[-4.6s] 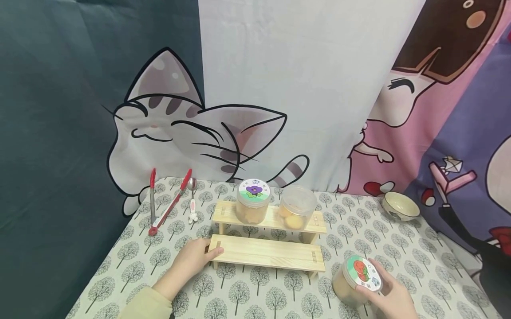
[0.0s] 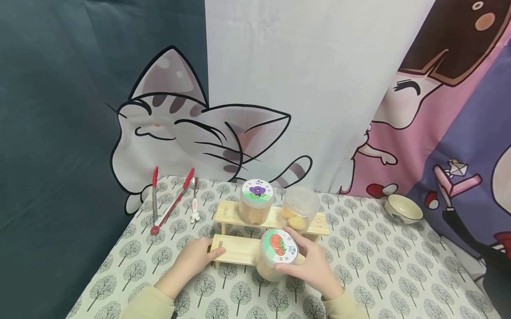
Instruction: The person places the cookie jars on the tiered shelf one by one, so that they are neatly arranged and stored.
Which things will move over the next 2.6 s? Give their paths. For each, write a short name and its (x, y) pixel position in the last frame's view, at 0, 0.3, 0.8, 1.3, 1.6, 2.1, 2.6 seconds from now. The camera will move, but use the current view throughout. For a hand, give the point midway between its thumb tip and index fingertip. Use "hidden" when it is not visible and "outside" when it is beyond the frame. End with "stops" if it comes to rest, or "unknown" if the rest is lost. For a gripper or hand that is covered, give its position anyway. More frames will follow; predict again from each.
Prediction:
clear cookie jar with strawberry label lid: (276, 254) (271, 252) (263, 248) (259, 248) stops
right hand: (280, 246) (273, 244) (265, 240) (262, 239) (260, 239) (261, 240) (273, 239)

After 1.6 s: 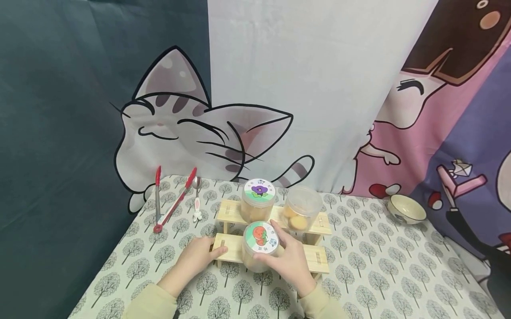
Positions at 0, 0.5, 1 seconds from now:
right hand: (262, 238) (263, 239) (275, 239)

